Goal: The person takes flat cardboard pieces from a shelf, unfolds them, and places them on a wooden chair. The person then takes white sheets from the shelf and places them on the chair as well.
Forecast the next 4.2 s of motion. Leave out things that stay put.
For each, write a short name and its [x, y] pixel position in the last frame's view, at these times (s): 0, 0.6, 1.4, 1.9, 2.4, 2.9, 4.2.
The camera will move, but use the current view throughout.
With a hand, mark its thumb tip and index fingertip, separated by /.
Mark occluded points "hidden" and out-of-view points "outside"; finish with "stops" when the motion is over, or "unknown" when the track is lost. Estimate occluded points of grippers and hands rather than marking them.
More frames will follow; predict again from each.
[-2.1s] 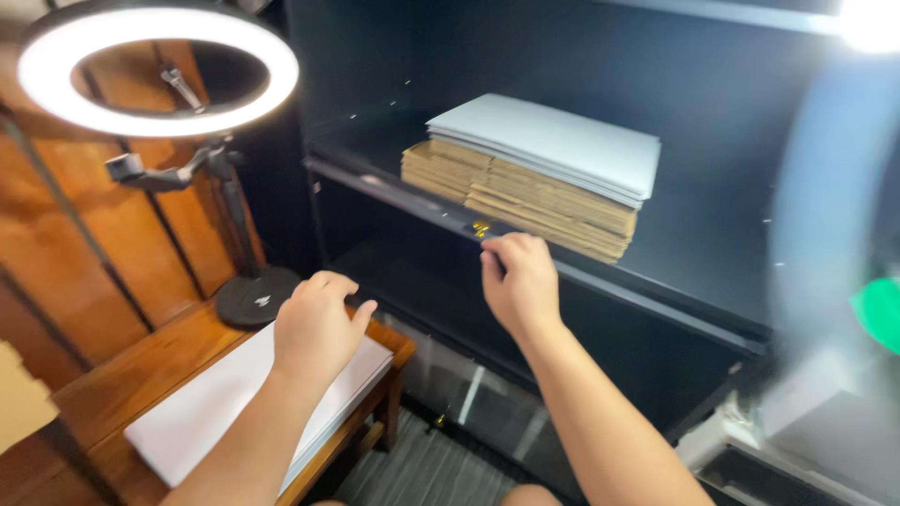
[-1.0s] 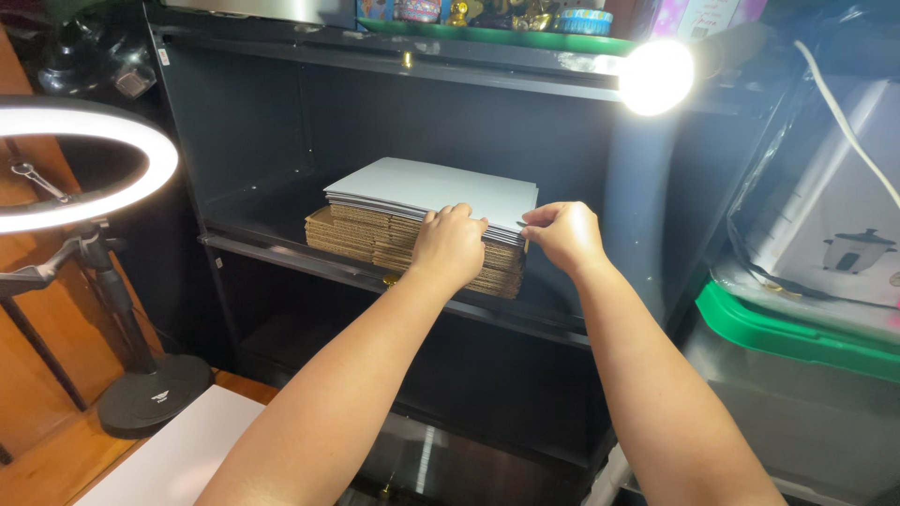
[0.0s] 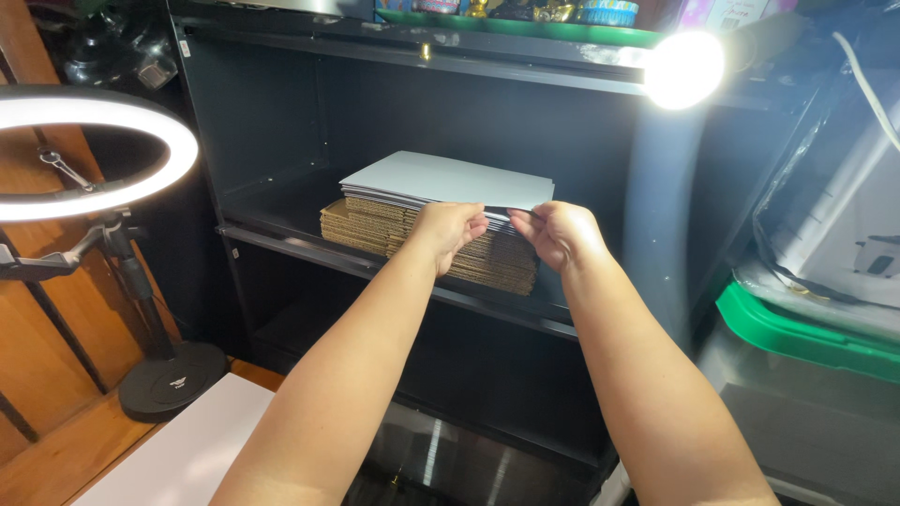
glossy white sheet: [450, 180] [452, 178] [481, 209] [478, 211] [477, 212] [452, 231] [179, 461]
left hand: [483, 201]/[479, 207] [451, 193]/[456, 206] [391, 207]/[370, 199] [374, 200]/[360, 208] [370, 208]/[363, 203] [329, 225]/[323, 214] outside
right hand: [533, 211]/[549, 206] [535, 215]/[545, 197] [589, 249]/[584, 232] [594, 238]/[599, 231] [586, 231]/[593, 223] [567, 245]/[570, 232] [295, 380]/[294, 364]

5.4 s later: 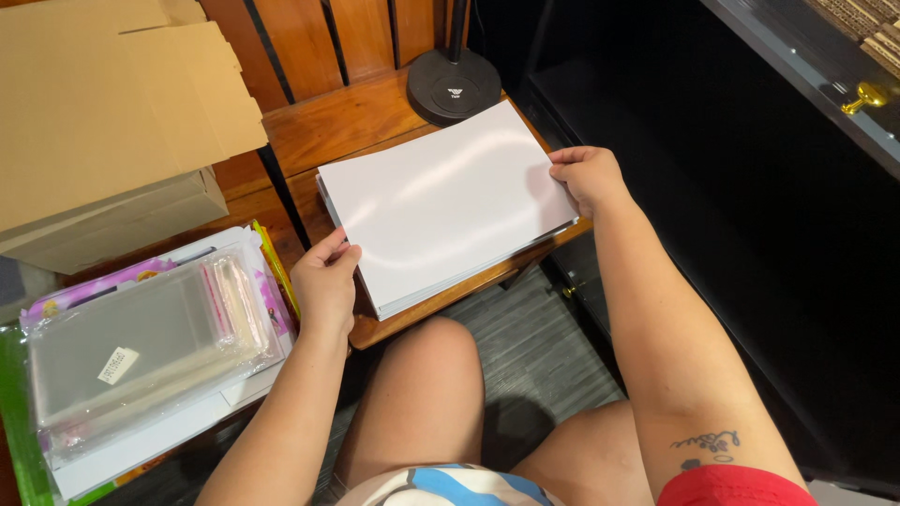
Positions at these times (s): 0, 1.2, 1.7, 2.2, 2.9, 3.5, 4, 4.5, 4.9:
left hand: [355, 249]/[341, 232] [364, 256]/[349, 241] [414, 264]/[403, 240] [423, 271]/[408, 257] [431, 267]/[408, 258] [427, 271]/[404, 266] [429, 273]/[406, 265] [477, 235]/[455, 209] [793, 41]/[784, 25]
right hand: [548, 170]/[547, 158] [545, 186]/[544, 188] [537, 213]/[538, 212] [528, 233]/[539, 217] [538, 244]/[538, 216] [542, 251]/[538, 214] [543, 256]/[539, 216] [669, 189]/[658, 180] outside

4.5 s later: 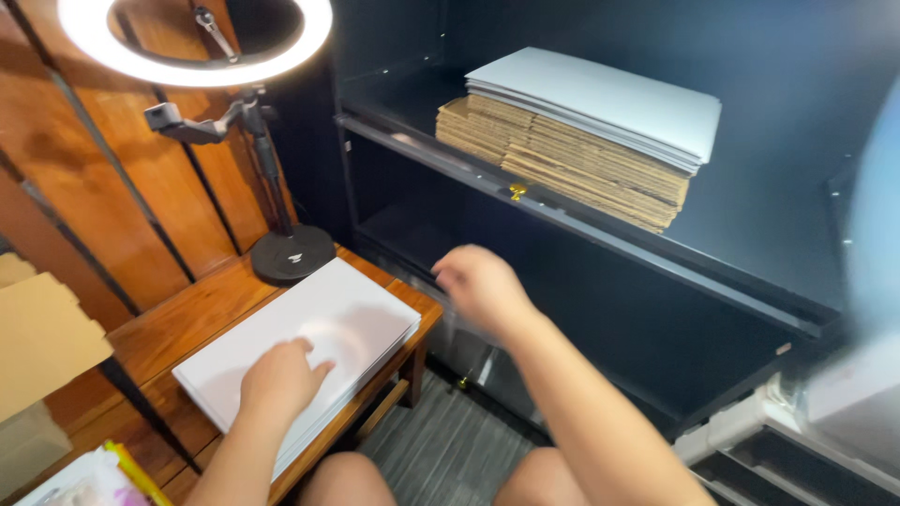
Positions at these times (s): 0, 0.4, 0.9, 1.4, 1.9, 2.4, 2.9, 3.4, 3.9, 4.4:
glossy white sheet: [602, 98] [602, 98] [602, 98] [584, 89] [593, 88] [594, 88] [592, 93] [577, 113] [571, 123] [575, 120]
left hand: [330, 362]/[308, 350] [451, 181]/[446, 174] [486, 110]/[450, 83] [470, 109]/[465, 78] [494, 71]/[484, 80] [524, 75]/[513, 89] [540, 94]/[532, 105] [502, 127]/[490, 139] [450, 112]/[444, 107] [457, 110]/[445, 96]
right hand: [444, 275]/[436, 272] [691, 143]/[694, 137] [688, 148]/[697, 148] [688, 150]/[695, 147] [690, 152]/[694, 151] [689, 156]/[696, 151] [725, 146]/[729, 158] [714, 177]/[732, 181] [696, 158]/[714, 151] [693, 161]/[714, 147]

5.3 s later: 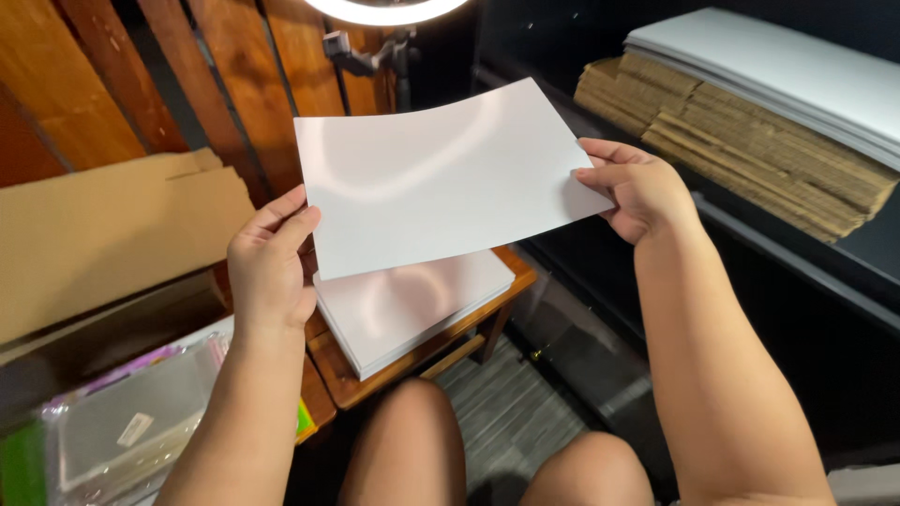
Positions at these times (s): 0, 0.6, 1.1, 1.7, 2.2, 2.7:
glossy white sheet: [443, 180] [403, 257] [404, 275] [401, 284] stops
left hand: [314, 210]/[304, 192] [334, 310]/[321, 299] [336, 327]/[327, 319] [337, 328]/[329, 322] stops
right hand: [576, 175]/[584, 145] [496, 237]/[496, 215] [487, 252]/[486, 232] [484, 260]/[484, 243] [487, 265]/[487, 252] [488, 268]/[488, 266]

